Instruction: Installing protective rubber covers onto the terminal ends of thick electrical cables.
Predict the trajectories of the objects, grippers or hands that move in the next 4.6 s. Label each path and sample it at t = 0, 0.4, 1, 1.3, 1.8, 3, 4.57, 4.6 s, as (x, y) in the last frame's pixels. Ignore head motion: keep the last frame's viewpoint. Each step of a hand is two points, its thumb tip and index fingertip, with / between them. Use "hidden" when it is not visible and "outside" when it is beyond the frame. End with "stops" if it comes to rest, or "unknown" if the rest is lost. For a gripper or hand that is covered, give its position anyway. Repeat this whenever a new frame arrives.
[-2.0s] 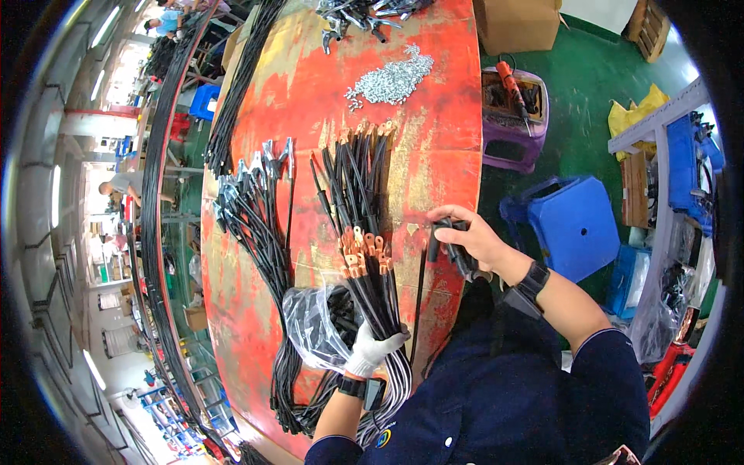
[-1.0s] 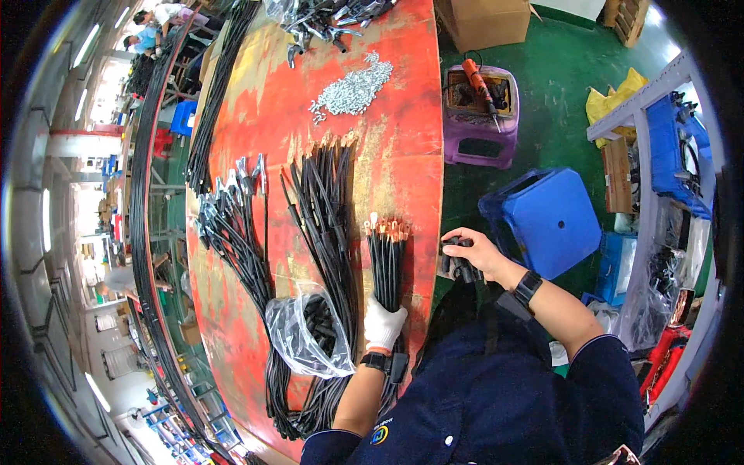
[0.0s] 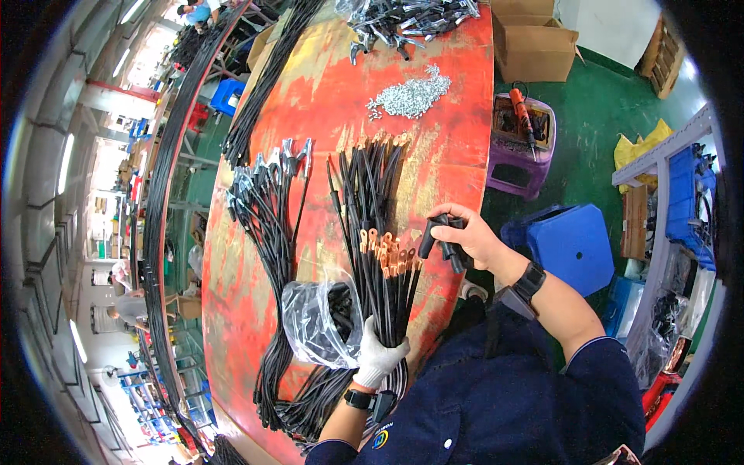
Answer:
bundle of black cables with copper lugs: (388, 305) (380, 295) (385, 286) (400, 279) (392, 281) (376, 294) stops
handful of black rubber covers: (446, 241) (417, 306) (443, 267) (451, 271) (455, 261) (436, 307) (456, 282) (457, 277)
left hand: (406, 338)/(378, 316) (398, 330)/(377, 311) (400, 321)/(384, 303) (412, 310)/(387, 291) (408, 317)/(392, 297) (400, 325)/(387, 309) stops
right hand: (434, 231)/(429, 217) (410, 312)/(409, 295) (424, 260)/(423, 257) (433, 260)/(432, 255) (443, 247)/(439, 241) (433, 316)/(429, 300) (446, 289)/(438, 274) (442, 283)/(432, 267)

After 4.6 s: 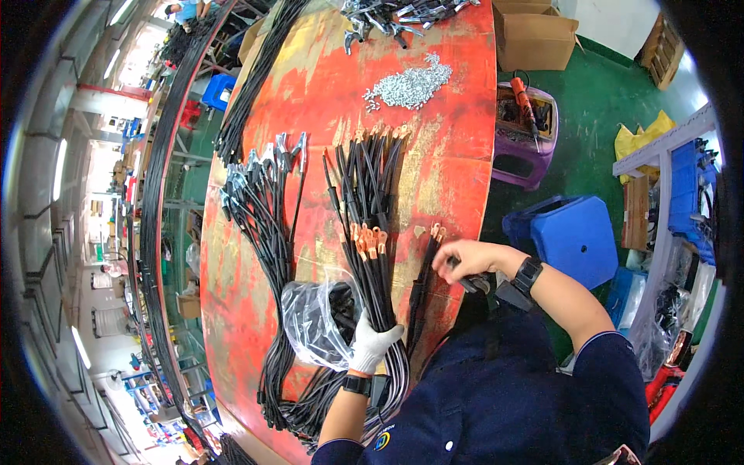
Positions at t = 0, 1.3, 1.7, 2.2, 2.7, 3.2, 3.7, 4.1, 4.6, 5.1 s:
handful of black rubber covers: (463, 276) (421, 238) (422, 237) (406, 304) (442, 255) (415, 232) (413, 288) (439, 253) (405, 224) (405, 223)
left hand: (401, 327)/(386, 310) (405, 326)/(393, 314) (406, 328)/(392, 314) (403, 323)/(389, 313) (403, 328)/(390, 313) (405, 332)/(394, 316) (405, 326)/(392, 311) (402, 329)/(392, 316) (401, 329)/(396, 315) (406, 333)/(400, 317)
right hand: (448, 282)/(437, 265) (404, 249)/(408, 244) (404, 246)/(405, 245) (402, 319)/(408, 304) (428, 245)/(423, 246) (412, 217)/(403, 206) (415, 305)/(410, 292) (428, 247)/(414, 223) (402, 205)/(405, 178) (397, 207)/(399, 176)

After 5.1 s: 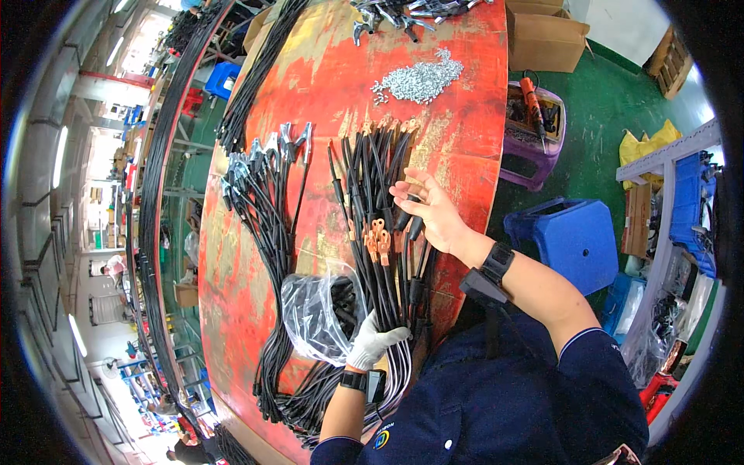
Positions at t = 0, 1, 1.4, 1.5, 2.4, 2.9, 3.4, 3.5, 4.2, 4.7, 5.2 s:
bundle of black cables with copper lugs: (381, 295) (379, 293) (381, 291) (384, 289) (382, 289) (381, 289) (386, 288) (386, 287) (423, 259) (416, 269) (430, 274)
handful of black rubber covers: (410, 220) (426, 236) (429, 238) (429, 247) (411, 215) (410, 229) (418, 241) (415, 255) hidden hidden hidden
left hand: (407, 331)/(401, 314) (407, 328)/(399, 313) (408, 324)/(399, 308) (409, 324)/(400, 307) (406, 320)/(399, 305) (406, 321)/(398, 307) (408, 323)/(401, 306) (409, 323)/(401, 306) (435, 294)/(426, 283) (422, 289)/(416, 278) (428, 292)/(425, 283)
right hand: (403, 204)/(406, 172) (413, 229)/(414, 202) (425, 235)/(428, 226) (419, 255)/(419, 242) (413, 202)/(417, 185) (409, 214)/(411, 198) (414, 228)/(419, 223) (412, 242)/(420, 235) (384, 305)/(379, 304) (368, 295)/(358, 293) (349, 312)/(347, 305)

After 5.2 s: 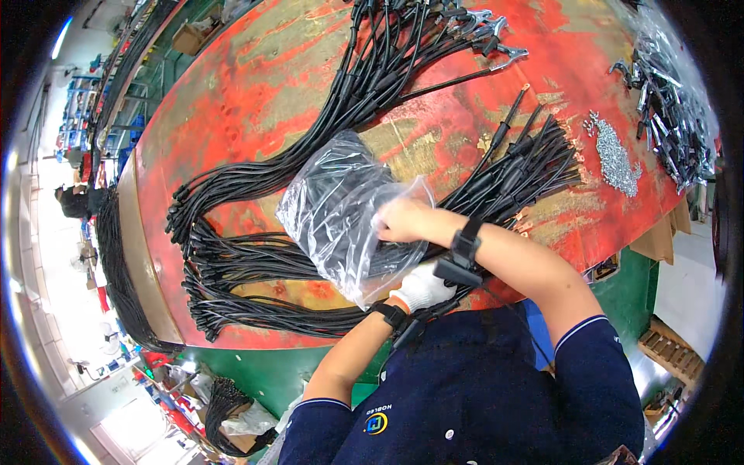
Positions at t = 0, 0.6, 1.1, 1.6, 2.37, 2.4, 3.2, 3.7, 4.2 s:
bundle of black cables with copper lugs: (471, 273) (477, 266) (491, 248) (488, 247) (468, 267) (469, 267) (490, 244) (488, 243) (494, 229)
clear plastic bag of rubber covers: (349, 216) (343, 219) (333, 221) (327, 222) (333, 211) (336, 209) (348, 216) (356, 217) (363, 207)
right hand: (380, 230)/(381, 220) (384, 243)/(382, 216) (356, 246)/(347, 234) (361, 243)/(349, 234) (327, 232)/(329, 213) (334, 232)/(335, 213) (369, 237)/(378, 221) (353, 234)/(355, 231) (370, 235)/(360, 220)

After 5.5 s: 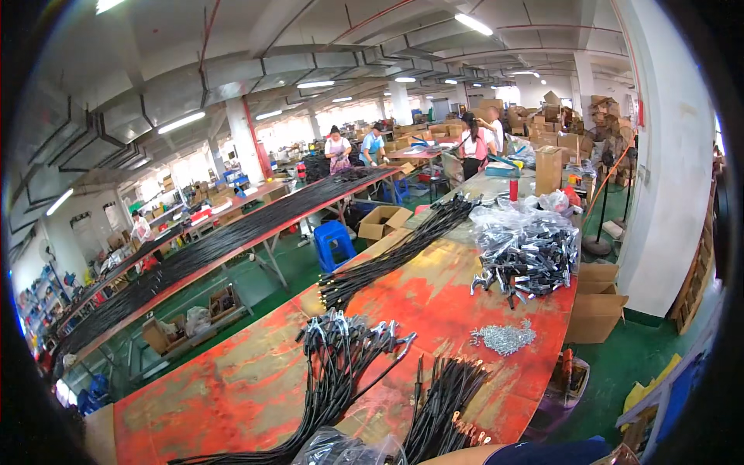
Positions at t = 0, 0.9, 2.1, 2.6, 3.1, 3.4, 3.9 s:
bundle of black cables with copper lugs: (456, 444) (445, 453) outside outside outside (428, 464) (423, 461)
handful of black rubber covers: hidden (464, 441) (506, 423) (505, 416) (508, 422) (496, 438) outside
left hand: (442, 464)/(440, 453) outside outside outside outside outside outside
right hand: outside (455, 441)/(451, 437) (503, 415)/(498, 412) (496, 415)/(488, 411) (503, 429)/(496, 423) (482, 437)/(478, 436) outside

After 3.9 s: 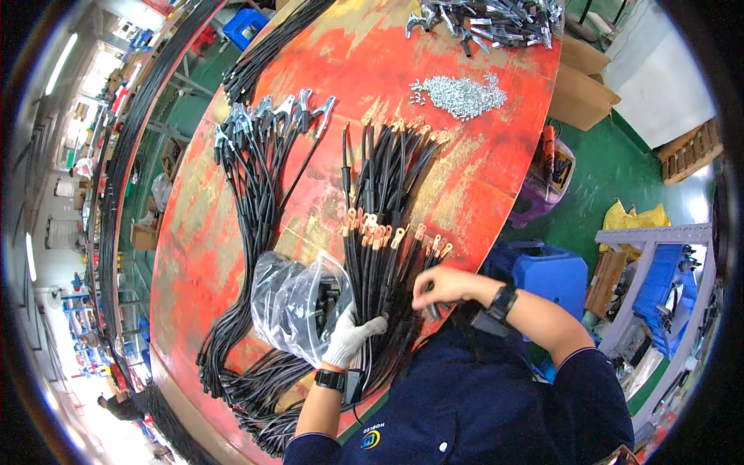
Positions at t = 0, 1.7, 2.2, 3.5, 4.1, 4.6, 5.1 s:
handful of black rubber covers: (432, 308) (456, 238) (446, 232) (415, 304) (445, 238) (409, 293) (443, 258)
left hand: (382, 320)/(378, 308) (391, 328)/(384, 311) (393, 330)/(387, 315) (385, 319)/(380, 307) stops
right hand: (417, 303)/(420, 297) (445, 225)/(447, 210) (437, 217)/(447, 204) (410, 319)/(410, 304) (434, 220)/(431, 213) (402, 306)/(398, 294) (441, 244)/(431, 243)

